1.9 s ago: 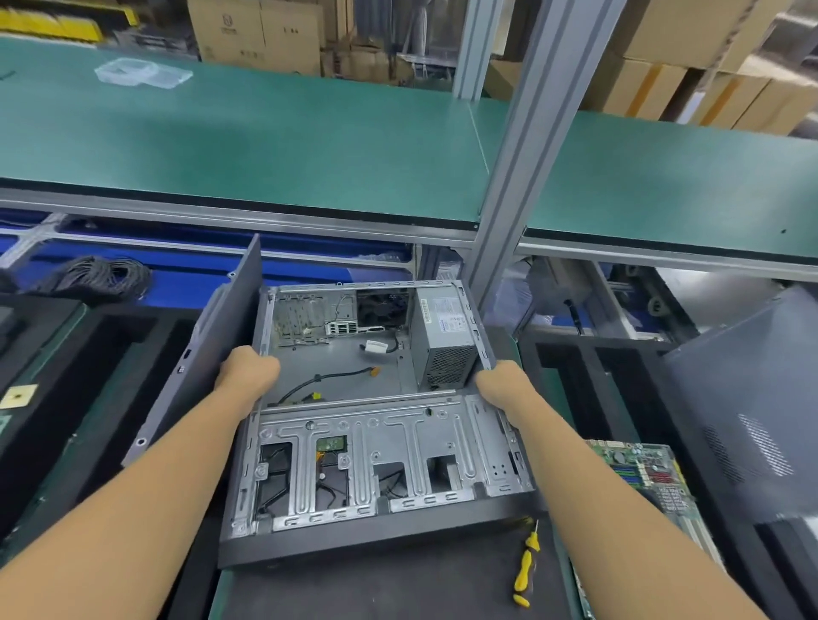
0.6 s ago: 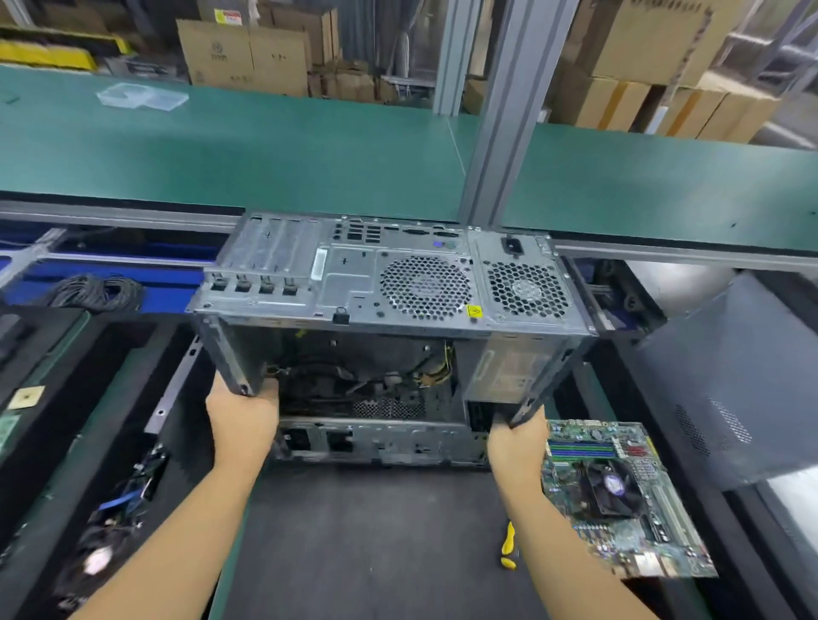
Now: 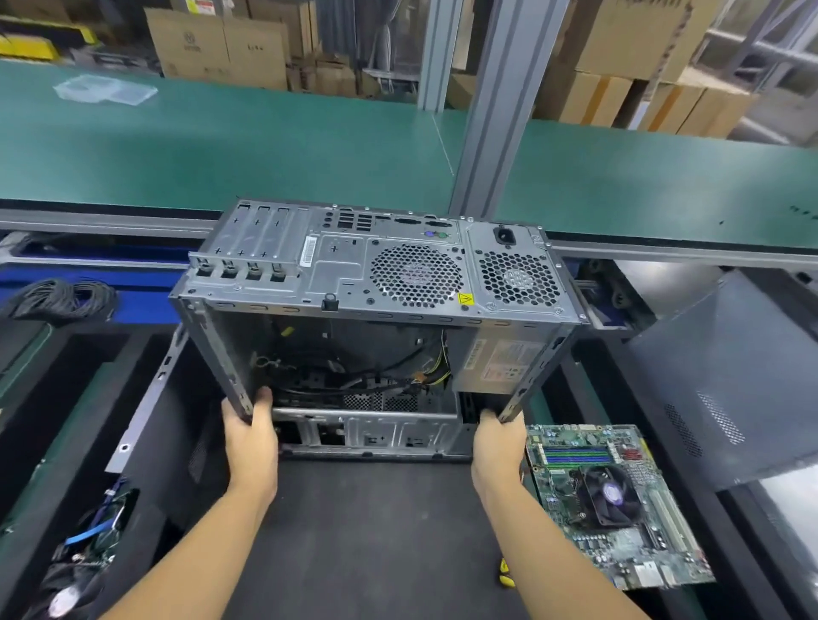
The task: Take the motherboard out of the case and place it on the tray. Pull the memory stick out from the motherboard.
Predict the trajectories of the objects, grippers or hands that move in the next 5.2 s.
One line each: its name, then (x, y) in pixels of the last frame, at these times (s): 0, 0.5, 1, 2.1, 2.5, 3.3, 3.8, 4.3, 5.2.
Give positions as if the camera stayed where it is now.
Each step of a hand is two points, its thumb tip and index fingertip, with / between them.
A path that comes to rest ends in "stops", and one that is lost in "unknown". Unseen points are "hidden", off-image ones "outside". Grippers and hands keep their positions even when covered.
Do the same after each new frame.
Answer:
open gray computer case: (380, 332) (382, 282) (379, 294) stops
green motherboard with cooling fan: (616, 504) (616, 504) (616, 504) (626, 503) (489, 507) (369, 553) (375, 548) (367, 537) (371, 533)
left hand: (262, 386)/(245, 373) (282, 338)/(277, 337) (376, 426)/(356, 435) (581, 538)/(571, 445) (446, 507)/(447, 446) (298, 567)/(339, 489) (311, 461)/(312, 465) (311, 466)/(306, 471) (303, 468)/(299, 475)
right hand: (485, 415)/(491, 397) (480, 362)/(482, 347) (512, 434)/(538, 419) (574, 489)/(621, 484) (434, 492)/(485, 485) (320, 523)/(389, 516) (424, 483)/(420, 491) (404, 463)/(415, 480) (411, 468)/(414, 470)

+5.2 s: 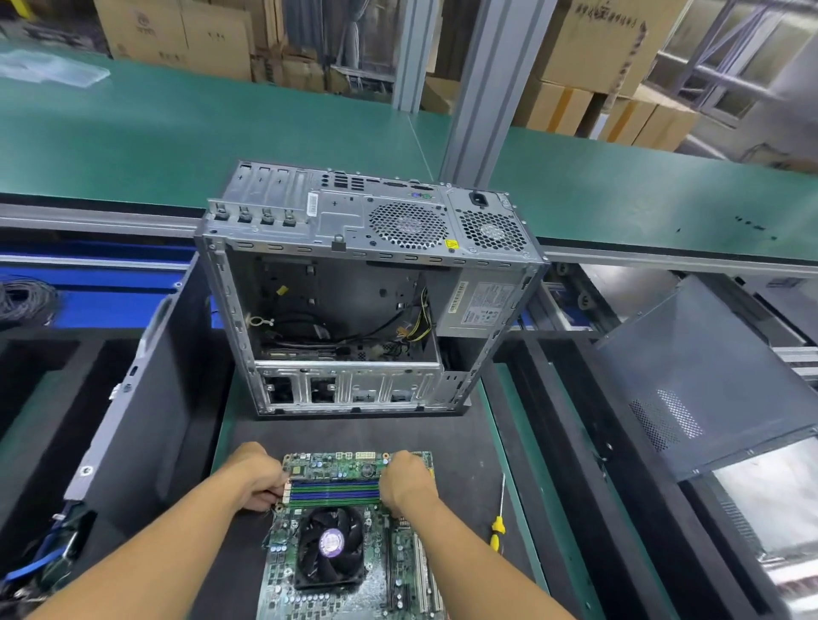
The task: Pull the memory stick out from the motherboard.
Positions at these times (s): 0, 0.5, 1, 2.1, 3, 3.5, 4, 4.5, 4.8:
green motherboard with cooling fan: (354, 543) (356, 542) (357, 541) (358, 542) (361, 526) stops
green memory stick: (335, 497) (335, 497) (335, 497) (356, 433) (446, 465) (514, 443) (514, 421) (506, 422) (498, 424)
left hand: (281, 480)/(277, 487) (287, 475)/(279, 492) (277, 483)/(278, 490) (260, 478)/(277, 473) (455, 504)/(462, 492) (514, 468)/(511, 459) (497, 496)/(481, 468) (478, 478)/(476, 468) (478, 494)/(476, 475)
right hand: (395, 474)/(396, 475) (387, 469)/(389, 465) (361, 460)/(362, 460) (360, 438)/(356, 445) (443, 514)/(445, 501) (520, 470)/(525, 467) (526, 435)/(529, 440) (515, 437)/(520, 442) (514, 443)/(518, 444)

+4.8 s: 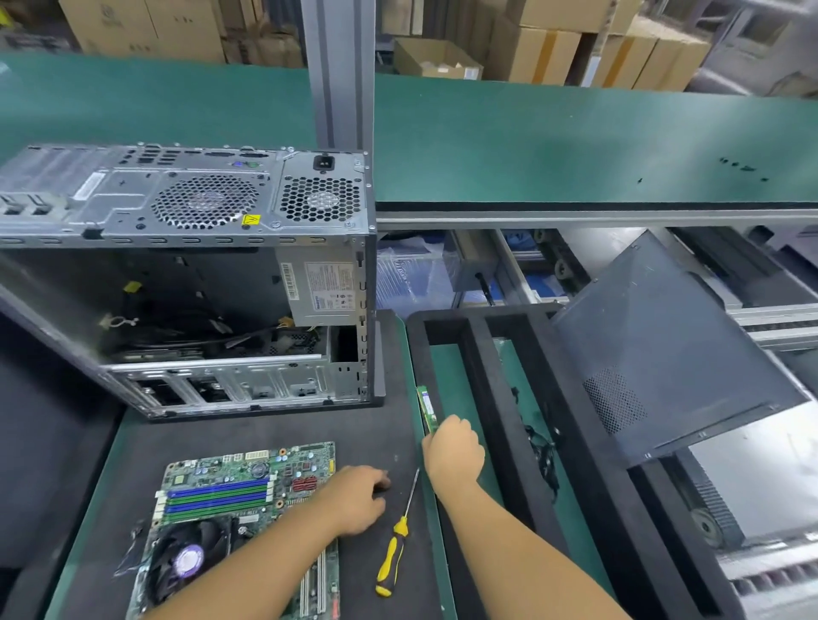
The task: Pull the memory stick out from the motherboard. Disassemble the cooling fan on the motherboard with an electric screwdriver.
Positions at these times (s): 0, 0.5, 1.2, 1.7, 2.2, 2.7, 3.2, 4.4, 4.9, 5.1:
green motherboard with cooling fan: (233, 539) (233, 539) (233, 539) (233, 539) (227, 579) (215, 581) stops
green memory stick: (428, 413) (438, 446) (434, 442) (437, 459) stops
left hand: (382, 494)/(389, 472) (381, 486)/(391, 471) (366, 460)/(383, 467) (314, 453)/(334, 453) (169, 524)/(186, 508) (151, 605)/(169, 517) outside outside outside outside
right hand: (436, 434)/(442, 435) (442, 474)/(450, 474) (410, 434)/(407, 456) (343, 448)/(339, 458) (235, 527)/(230, 525) (174, 599)/(197, 556) outside outside outside outside

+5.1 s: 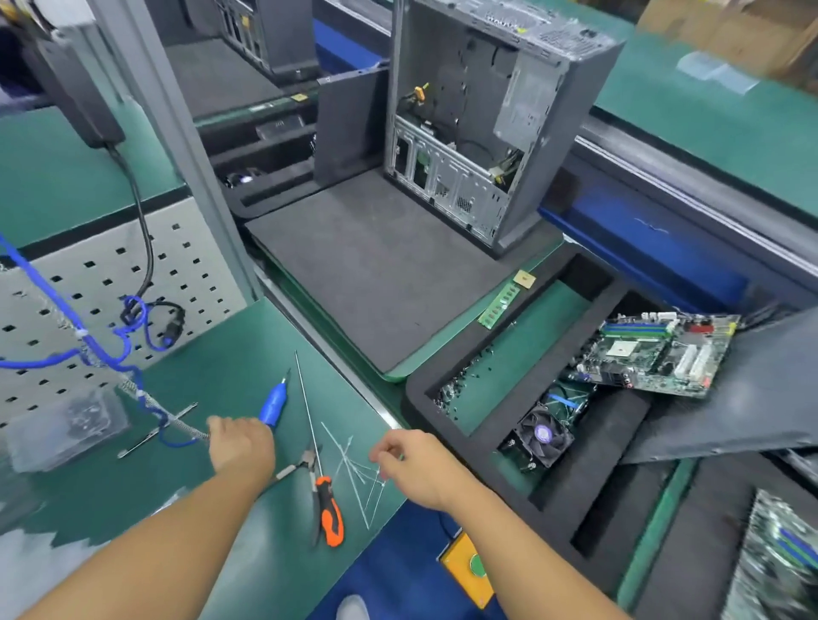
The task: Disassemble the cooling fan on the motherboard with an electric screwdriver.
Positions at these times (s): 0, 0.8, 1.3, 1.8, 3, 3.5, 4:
blue corded electric screwdriver: (270, 410) (498, 397) outside outside outside outside outside
left hand: (246, 442)/(244, 433) (480, 366)/(472, 396) outside outside outside outside outside
right hand: (385, 453)/(370, 462) (460, 405)/(482, 349) outside outside outside outside outside

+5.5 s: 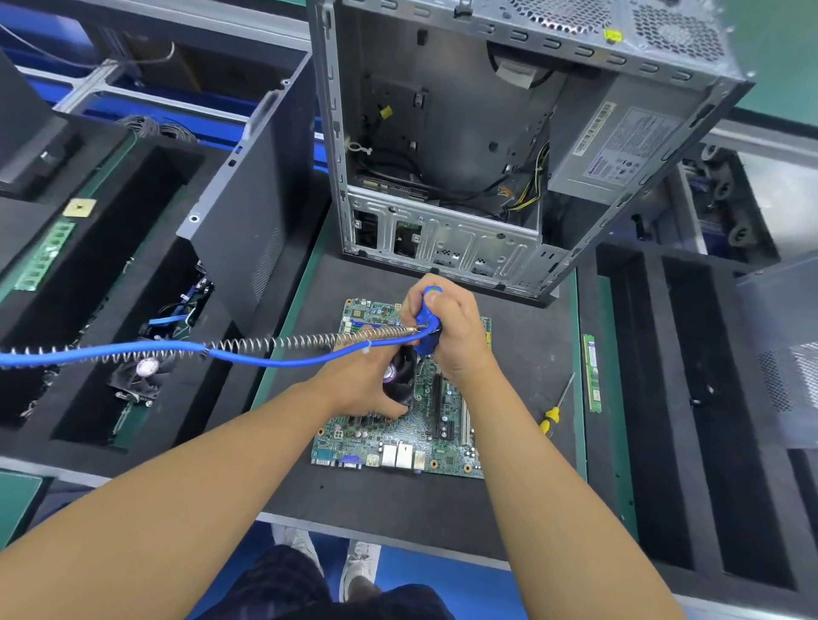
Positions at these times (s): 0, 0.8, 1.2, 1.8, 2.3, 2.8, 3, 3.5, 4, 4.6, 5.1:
blue corded electric screwdriver: (428, 323) (431, 356) (430, 361) (427, 359) (436, 359) (432, 365) (430, 362) (426, 368) (428, 368) (423, 367) (415, 363)
right hand: (419, 297)/(412, 313) (428, 312)/(415, 340) (429, 323)/(416, 345) (427, 321)/(415, 343) (439, 313)/(425, 338) (432, 326)/(417, 347) (429, 326)/(415, 346) (419, 333)/(410, 352) (422, 337)/(411, 353) (415, 342)/(406, 356) (404, 331)/(400, 350)

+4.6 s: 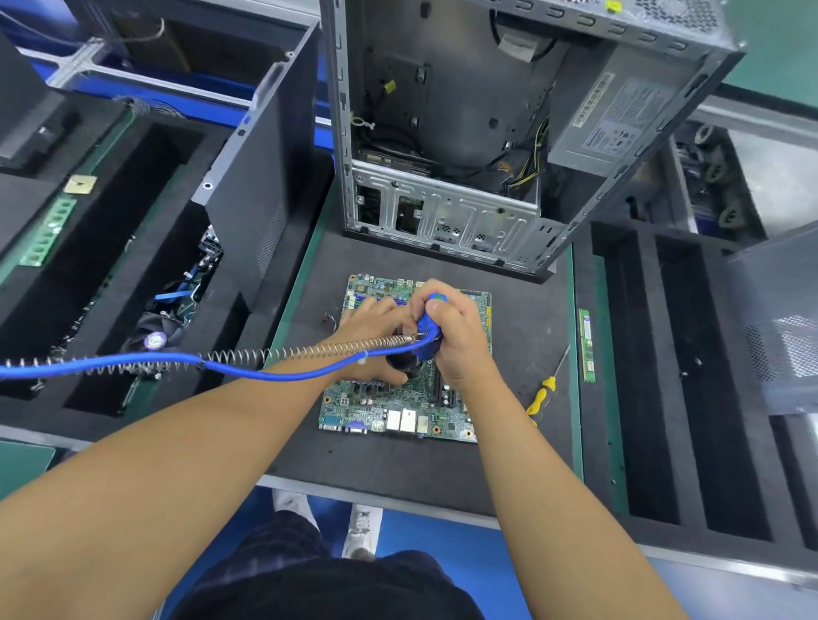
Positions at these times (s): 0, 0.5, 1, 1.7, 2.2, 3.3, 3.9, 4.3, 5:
blue corded electric screwdriver: (429, 330) (422, 326) (360, 268) (360, 273) (350, 281) (353, 283) (357, 307) (359, 311) (352, 328)
left hand: (406, 379)/(406, 337) (409, 379)/(404, 338) (363, 385)/(353, 302) (376, 379)/(362, 313) (375, 378)/(364, 312) (382, 377)/(369, 319) (377, 378)/(360, 338) (379, 380)/(362, 346) (378, 375)/(364, 347)
right hand: (422, 307)/(413, 320) (412, 295)/(407, 315) (353, 230)/(344, 247) (355, 233)/(345, 251) (340, 251)/(332, 267) (343, 250)/(339, 269) (350, 271)/(340, 290) (350, 278)/(342, 296) (344, 307)/(334, 315)

